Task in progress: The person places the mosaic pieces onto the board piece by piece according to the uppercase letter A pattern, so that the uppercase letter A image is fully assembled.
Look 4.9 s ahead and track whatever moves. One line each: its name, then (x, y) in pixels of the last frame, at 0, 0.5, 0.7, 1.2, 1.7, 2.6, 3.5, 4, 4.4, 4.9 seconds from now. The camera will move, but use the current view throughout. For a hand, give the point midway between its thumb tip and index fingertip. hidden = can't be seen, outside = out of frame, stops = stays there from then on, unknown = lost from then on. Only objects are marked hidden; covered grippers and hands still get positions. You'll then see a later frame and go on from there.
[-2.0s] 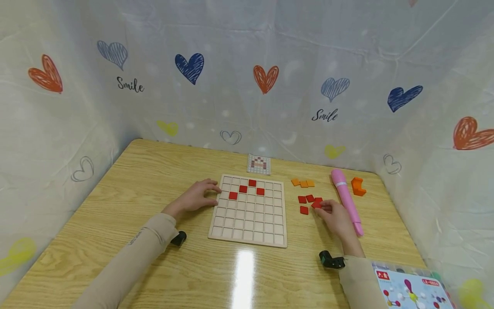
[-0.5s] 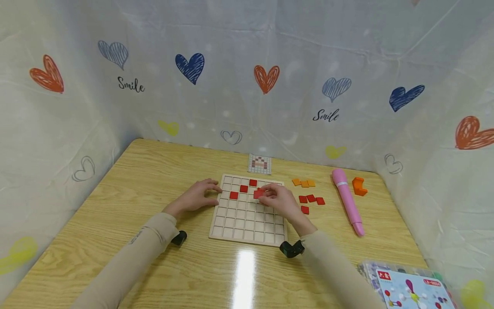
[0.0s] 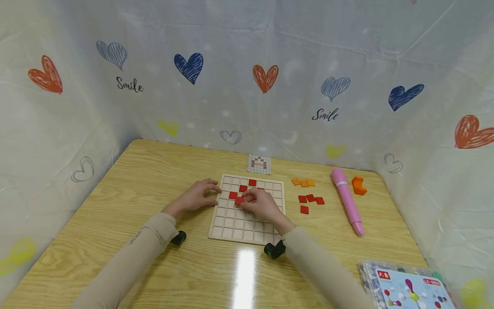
right hand: (239, 201) (233, 204) (232, 204) (231, 204) (231, 204) (282, 206) (308, 208) (305, 209) stops

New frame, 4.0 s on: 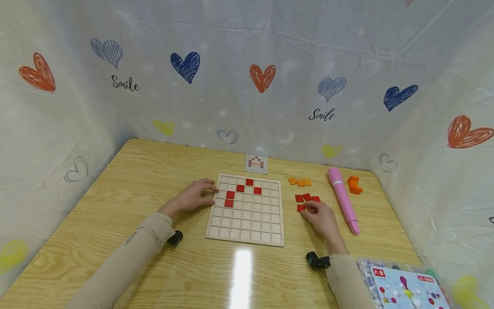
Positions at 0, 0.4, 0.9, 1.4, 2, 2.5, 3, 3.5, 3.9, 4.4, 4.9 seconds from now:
red square mosaic tile: (301, 209) (300, 209) (301, 210) (297, 205) (265, 202) (241, 212) (232, 213) (229, 212) stops
right hand: (301, 208) (299, 210) (299, 212) (295, 206) (264, 203) (240, 212) (231, 213) (228, 213) (227, 213) (226, 212) (238, 209)

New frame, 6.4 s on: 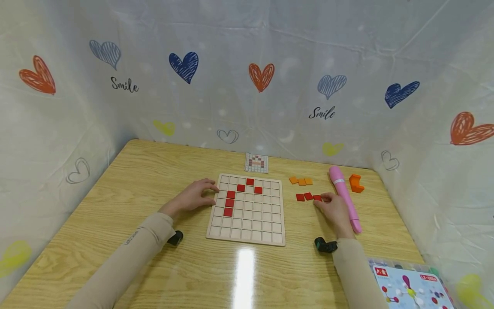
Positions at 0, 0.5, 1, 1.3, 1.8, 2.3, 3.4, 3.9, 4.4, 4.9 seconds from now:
red square mosaic tile: (317, 198) (319, 199) (318, 201) (318, 201) (319, 201) (306, 190) (269, 199) stops
right hand: (316, 200) (317, 201) (317, 202) (317, 203) (318, 201) (305, 190) (267, 198) stops

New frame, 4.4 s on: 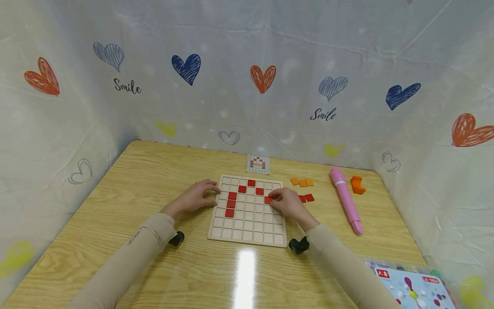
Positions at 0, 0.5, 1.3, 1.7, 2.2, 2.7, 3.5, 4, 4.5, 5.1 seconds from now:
red square mosaic tile: (310, 197) (310, 197) (310, 197) (310, 197) (310, 197) (310, 198) (311, 197) (310, 198) (311, 199) (299, 196)
right hand: (267, 200) (267, 201) (273, 195) (296, 199) (316, 200) (310, 197) (310, 198) (308, 199) (310, 199) (297, 197)

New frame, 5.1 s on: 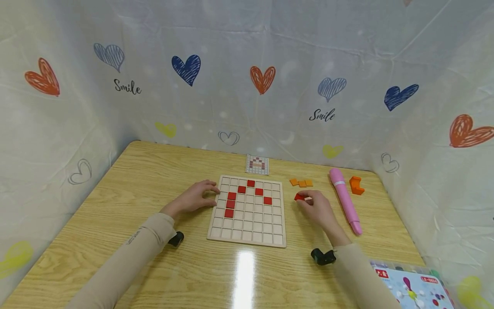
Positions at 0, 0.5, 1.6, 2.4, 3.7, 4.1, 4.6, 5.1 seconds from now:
red square mosaic tile: (299, 197) (282, 205) (272, 207) (268, 209) stops
right hand: (296, 198) (279, 206) (271, 207) (266, 210) (286, 203) (303, 201) (308, 200) (300, 199)

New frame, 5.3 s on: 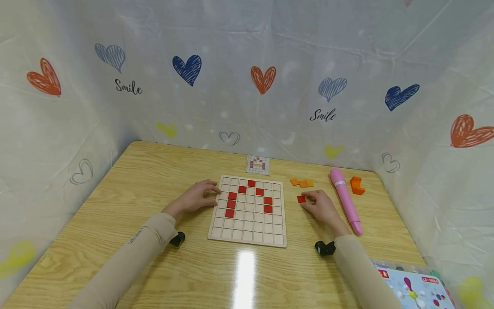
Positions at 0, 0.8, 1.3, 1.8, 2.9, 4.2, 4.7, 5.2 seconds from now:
red square mosaic tile: (302, 199) (301, 201) (301, 203) (291, 209) (272, 218) stops
right hand: (301, 199) (301, 202) (301, 205) (289, 209) (272, 218) (271, 214) (304, 190) (311, 183)

